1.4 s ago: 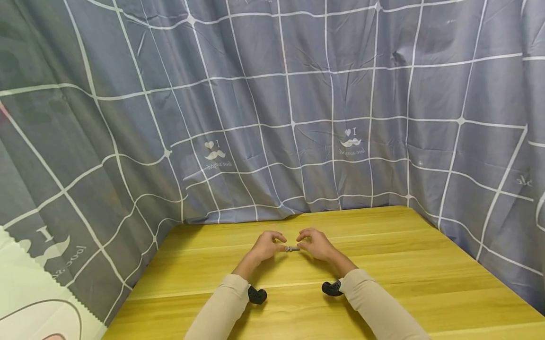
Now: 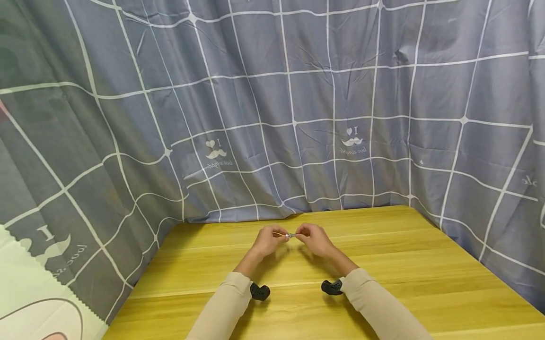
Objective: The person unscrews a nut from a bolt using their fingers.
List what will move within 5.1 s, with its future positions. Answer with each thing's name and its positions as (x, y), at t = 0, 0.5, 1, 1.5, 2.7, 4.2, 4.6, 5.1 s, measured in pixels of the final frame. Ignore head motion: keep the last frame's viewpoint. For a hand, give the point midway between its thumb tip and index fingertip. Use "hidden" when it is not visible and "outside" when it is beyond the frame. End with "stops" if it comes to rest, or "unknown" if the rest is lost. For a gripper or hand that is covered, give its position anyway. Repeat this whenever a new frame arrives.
silver metal bolt: (290, 235) (289, 222) (285, 216) stops
small silver hex nut: (290, 235) (288, 222) (285, 216) stops
left hand: (286, 238) (283, 223) (281, 215) stops
right hand: (293, 236) (291, 223) (287, 214) (285, 215) stops

